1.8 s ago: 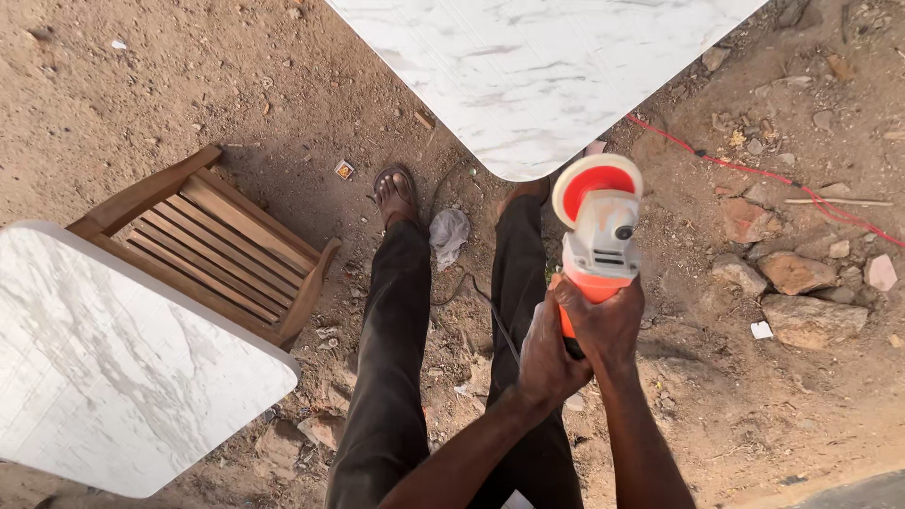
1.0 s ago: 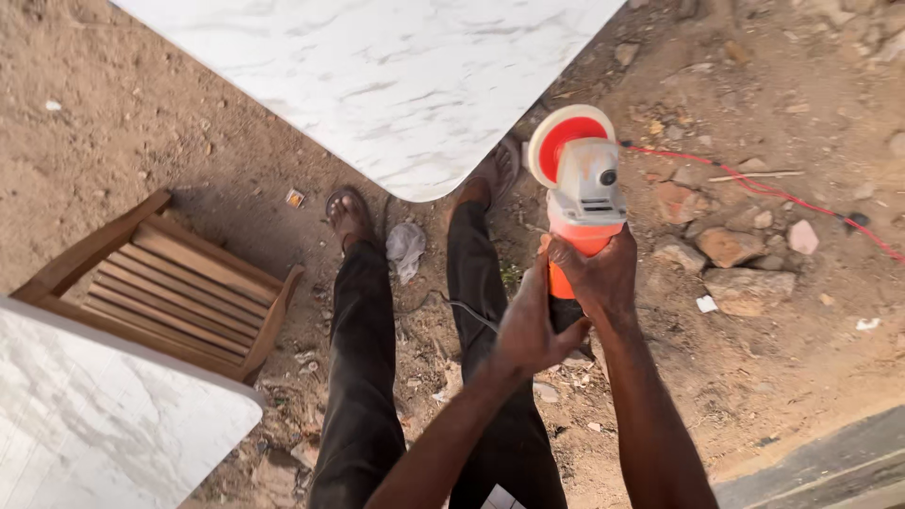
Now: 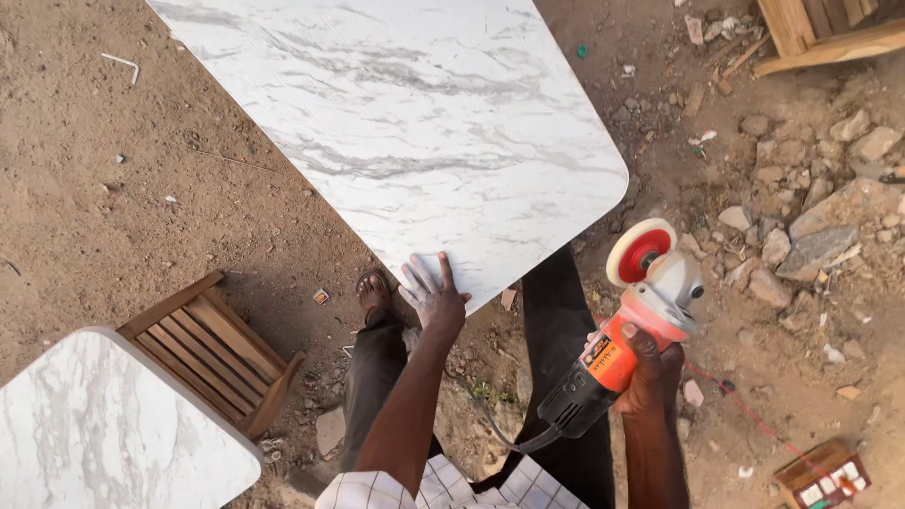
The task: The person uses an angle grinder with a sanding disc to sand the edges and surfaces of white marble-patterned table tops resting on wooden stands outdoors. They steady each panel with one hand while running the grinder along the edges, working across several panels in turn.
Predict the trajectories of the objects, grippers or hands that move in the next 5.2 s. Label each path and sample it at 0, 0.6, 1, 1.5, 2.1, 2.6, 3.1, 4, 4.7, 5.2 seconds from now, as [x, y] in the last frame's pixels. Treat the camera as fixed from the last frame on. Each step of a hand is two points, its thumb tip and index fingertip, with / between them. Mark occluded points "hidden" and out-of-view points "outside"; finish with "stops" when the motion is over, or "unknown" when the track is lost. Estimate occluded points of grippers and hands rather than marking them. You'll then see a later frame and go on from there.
orange angle grinder with sanding disc: [641, 321] [626, 159] [593, 146] [561, 179] [509, 243] [453, 283] [534, 242] [523, 254] [454, 295] [516, 263]
left hand: [477, 290]/[442, 240] [474, 273]/[437, 235] [479, 261]/[441, 220] [468, 247]/[425, 203] [593, 230]/[538, 267] [526, 270]/[481, 306] [609, 236]/[553, 270] [598, 245]/[545, 282] [532, 280]/[487, 314] [584, 251]/[537, 288]
right hand: [631, 334]/[634, 312] [614, 177]/[614, 146] [586, 164]/[579, 136] [556, 204]/[547, 165] [521, 278]/[506, 252] [467, 308]/[455, 277] [539, 277]/[527, 250] [530, 287]/[517, 259] [468, 325]/[453, 292] [526, 292]/[510, 262]

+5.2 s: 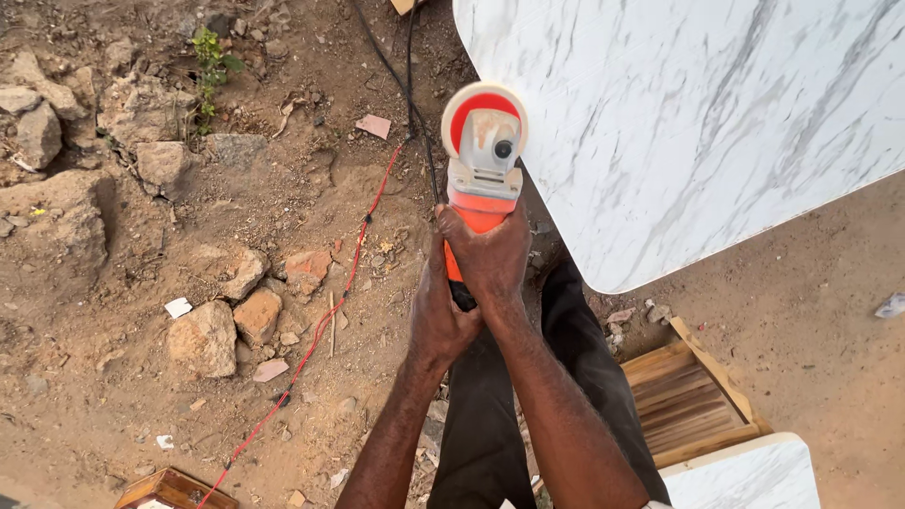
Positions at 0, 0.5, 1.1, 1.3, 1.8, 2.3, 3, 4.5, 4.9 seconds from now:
orange angle grinder with sanding disc: [482, 192] [546, 273] [470, 145] [493, 192] [543, 266] [501, 180] [526, 236] [524, 216] [549, 256]
left hand: [493, 284]/[434, 221] [546, 352]/[493, 293] [494, 251]/[422, 187] [507, 289]/[444, 228] [551, 348]/[497, 292] [516, 277]/[451, 220] [539, 323]/[480, 268] [550, 303]/[484, 253] [569, 334]/[509, 287]
right hand: [444, 207]/[483, 183] [506, 284]/[536, 260] [427, 168]/[470, 139] [451, 212]/[482, 186] [508, 283]/[534, 258] [461, 202]/[487, 175] [489, 257]/[519, 230] [492, 237]/[521, 211] [518, 279]/[545, 252]

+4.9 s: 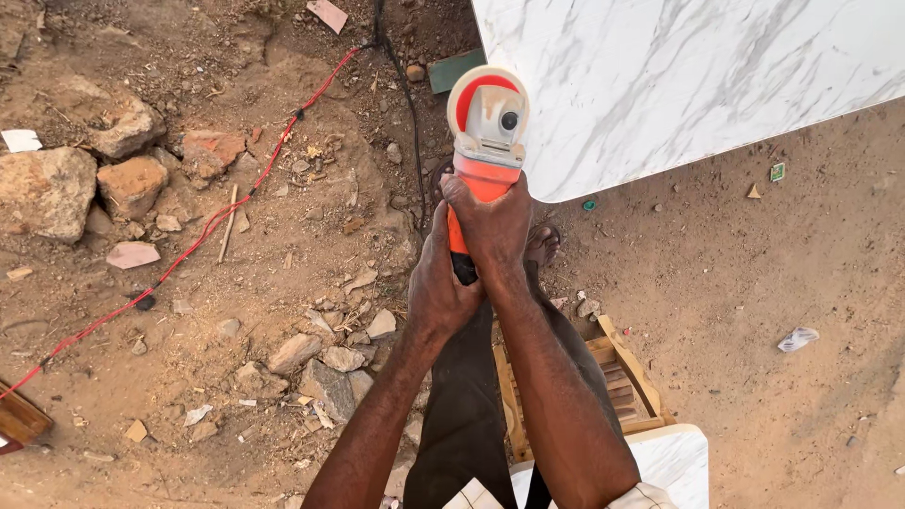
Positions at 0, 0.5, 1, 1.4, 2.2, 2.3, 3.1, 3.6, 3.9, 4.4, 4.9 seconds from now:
orange angle grinder with sanding disc: [486, 165] [517, 255] [472, 79] [470, 93] [509, 236] [518, 249] [466, 51] [494, 191] [507, 229] [555, 277] [476, 149]
left hand: [494, 262]/[438, 197] [524, 338]/[471, 279] [494, 195]/[423, 119] [491, 203]/[424, 131] [521, 318]/[468, 262] [529, 330]/[477, 274] [490, 178]/[416, 102] [510, 278]/[449, 221] [520, 312]/[466, 255] [542, 355]/[502, 293] [493, 251]/[432, 192]
right hand: [448, 180]/[484, 163] [484, 267]/[504, 249] [430, 95]/[465, 80] [430, 107]/[471, 98] [477, 249]/[500, 231] [486, 261]/[509, 244] [424, 71]/[461, 58] [458, 206]/[486, 182] [473, 244]/[497, 225] [517, 281]/[530, 271] [441, 169]/[478, 153]

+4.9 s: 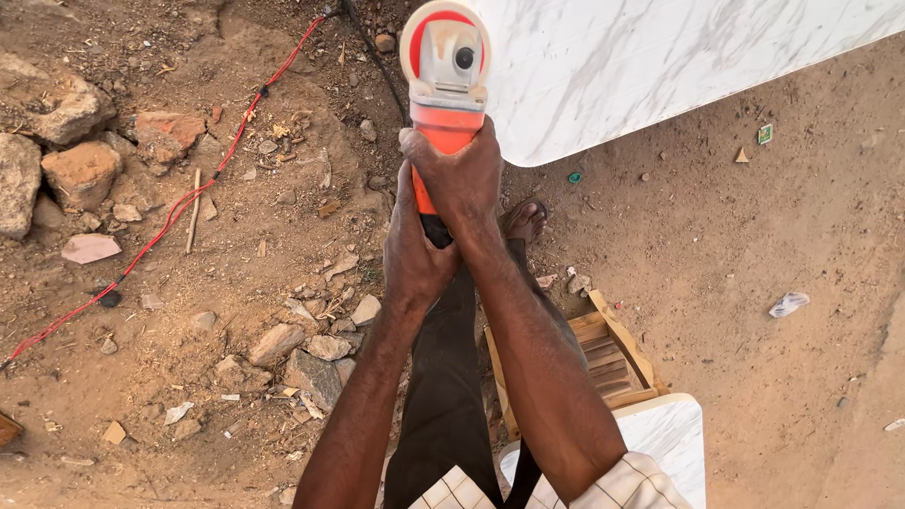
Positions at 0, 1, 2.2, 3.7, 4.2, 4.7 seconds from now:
orange angle grinder with sanding disc: [447, 112] [539, 254] [497, 231] [625, 264] [693, 295] [684, 284]
left hand: [472, 221]/[403, 161] [536, 335]/[490, 276] [519, 313]/[458, 261] [542, 290]/[533, 238] unknown
right hand: [410, 134]/[451, 117] [505, 263]/[522, 248] [465, 246]/[491, 224] [597, 268]/[611, 246] [675, 297]/[683, 269] [663, 290]/[677, 266]

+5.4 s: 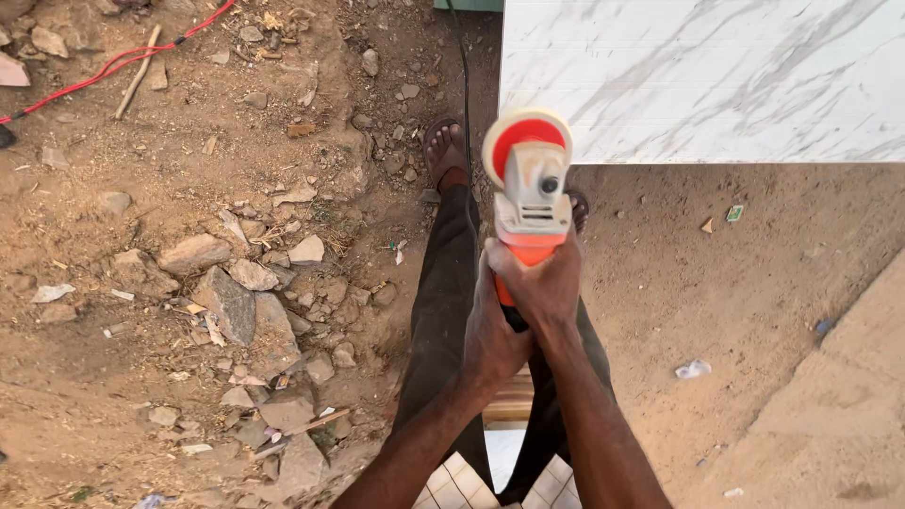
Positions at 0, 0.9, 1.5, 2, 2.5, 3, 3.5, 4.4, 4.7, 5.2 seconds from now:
orange angle grinder with sanding disc: [532, 226] [513, 181] [554, 227] [561, 214] [568, 233] [705, 242] [526, 205] [528, 201] [605, 221] [718, 231]
left hand: [554, 316]/[489, 245] [548, 283]/[478, 219] [582, 315]/[515, 256] [586, 305]/[519, 243] [599, 315]/[532, 256] [676, 329]/[640, 255] [568, 292]/[493, 243] [572, 290]/[493, 241] [624, 310]/[559, 252] [704, 318]/[654, 251]
right hand: [495, 243]/[522, 215] [478, 210]/[508, 176] [520, 251]/[546, 221] [524, 240]/[549, 209] [536, 256]/[564, 227] [663, 250]/[674, 233] [497, 238]/[524, 202] [499, 234]/[526, 197] [569, 247]/[593, 219] [681, 245]/[692, 226]

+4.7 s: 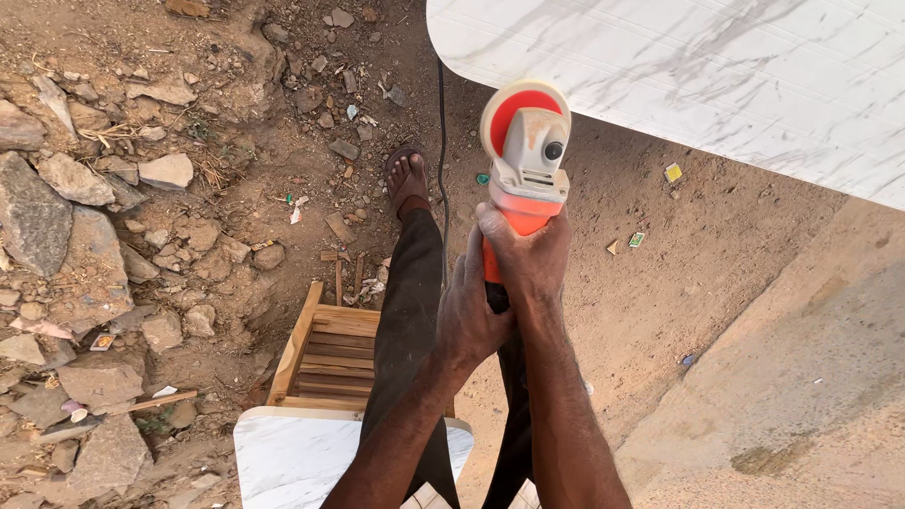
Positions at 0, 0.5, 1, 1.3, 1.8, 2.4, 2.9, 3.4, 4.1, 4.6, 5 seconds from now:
orange angle grinder with sanding disc: [526, 194] [630, 228] [482, 161] [539, 177] [614, 196] [519, 158] [578, 177] [706, 203] [539, 159] [660, 196] [628, 182]
left hand: [529, 297]/[473, 224] [603, 319]/[568, 241] [515, 266]/[444, 201] [555, 284]/[489, 216] [610, 294]/[558, 227] [548, 266]/[475, 205] [598, 276]/[531, 215] [689, 296]/[641, 226] [574, 261]/[493, 205] [656, 293]/[599, 230] [625, 283]/[567, 219]
right hand: [484, 211]/[513, 188] [595, 234]/[606, 221] [449, 191]/[479, 159] [500, 198]/[525, 174] [583, 214]/[592, 199] [484, 190]/[505, 159] [546, 202]/[565, 177] [672, 213]/[677, 194] [506, 190]/[526, 157] [625, 218]/[638, 196] [590, 207]/[605, 179]

